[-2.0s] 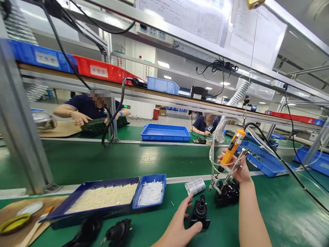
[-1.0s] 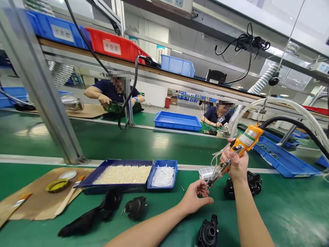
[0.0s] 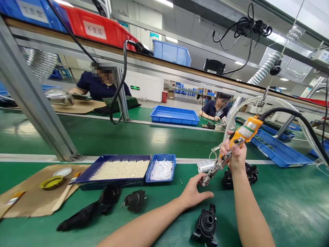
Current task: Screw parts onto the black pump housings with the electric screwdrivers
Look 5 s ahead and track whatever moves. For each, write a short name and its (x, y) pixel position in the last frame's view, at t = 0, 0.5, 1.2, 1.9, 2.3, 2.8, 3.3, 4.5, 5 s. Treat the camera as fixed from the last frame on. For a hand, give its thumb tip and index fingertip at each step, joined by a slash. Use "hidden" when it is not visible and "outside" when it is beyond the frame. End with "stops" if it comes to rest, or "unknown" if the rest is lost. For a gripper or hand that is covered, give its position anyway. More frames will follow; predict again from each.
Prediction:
orange electric screwdriver: (242, 137) (252, 138) (243, 140) (235, 142) (247, 142) (260, 142) hidden (265, 143) (249, 144)
black pump housing: (206, 226) (208, 224) (205, 191) (204, 190) (205, 196) (208, 198) (207, 197) (201, 187) (200, 187)
left hand: (214, 197)/(209, 180) (209, 231)/(210, 205) (213, 198)/(208, 185) (213, 197)/(208, 184) (213, 207)/(205, 177) (216, 210)/(212, 187) (216, 209)/(212, 188) (207, 197)/(204, 175) (208, 197)/(205, 175)
right hand: (232, 144)/(230, 132) (247, 147)/(238, 133) unknown

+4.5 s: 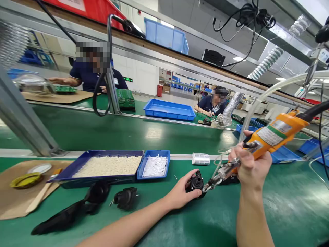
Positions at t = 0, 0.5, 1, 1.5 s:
orange electric screwdriver: (265, 140) (248, 141) (237, 141) hidden
black pump housing: (195, 184) (195, 184) (195, 187) (196, 191)
left hand: (202, 193)/(199, 171) (203, 194)/(200, 172) (202, 193)/(203, 172) (204, 201)/(200, 175)
right hand: (237, 147)/(243, 136) (223, 148)/(230, 139) (214, 149)/(224, 141) unknown

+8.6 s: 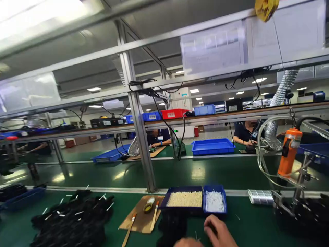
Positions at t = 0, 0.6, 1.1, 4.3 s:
left hand: (197, 242)/(199, 240) (199, 237)/(201, 241) (207, 238)/(209, 246) outside
right hand: (207, 228)/(207, 233) outside outside outside

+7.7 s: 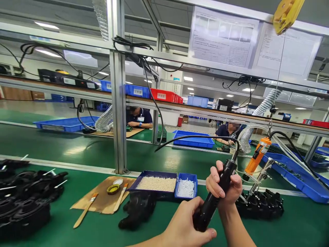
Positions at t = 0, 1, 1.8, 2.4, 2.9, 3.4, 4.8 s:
black pump housing: (198, 221) hidden (179, 233) (179, 221) (179, 219) (178, 220) (175, 225)
black electric screwdriver: (216, 194) (208, 194) (212, 185) (191, 180) (190, 181) (190, 182) (180, 190)
left hand: (213, 238)/(202, 221) outside/(202, 233) outside/(182, 217) (179, 227)/(182, 217) (180, 226)/(182, 217) (181, 226)/(182, 217) (181, 230)/(181, 221)
right hand: (231, 176)/(222, 172) (219, 177)/(215, 176) (224, 170)/(207, 160) (191, 174)/(189, 169) (182, 177)/(186, 178) (182, 178)/(186, 180) (170, 190)/(174, 190)

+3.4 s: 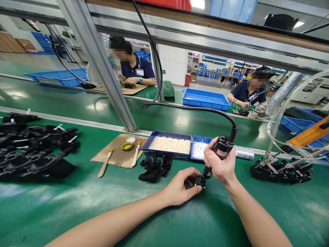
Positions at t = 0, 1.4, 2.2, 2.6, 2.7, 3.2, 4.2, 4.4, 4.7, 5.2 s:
black pump housing: (198, 183) (195, 186) (197, 187) (197, 186) (197, 186) (197, 185) (192, 176) stops
black electric screwdriver: (218, 154) (206, 166) (216, 160) (211, 158) (210, 158) (206, 156) (215, 161) (215, 160) (212, 157) (212, 158)
left hand: (201, 189)/(202, 180) (202, 192)/(201, 183) (204, 196)/(200, 184) (203, 195)/(199, 184) (203, 195)/(200, 184) (205, 195)/(203, 180) (198, 183)/(195, 173) stops
right hand: (206, 148)/(210, 150) (191, 163)/(196, 164) (205, 151)/(212, 148) (201, 149)/(207, 146) (200, 149)/(207, 146) (195, 152)/(200, 152) (205, 152)/(212, 149) (205, 151)/(212, 148) (200, 153)/(207, 150) (197, 156)/(204, 152)

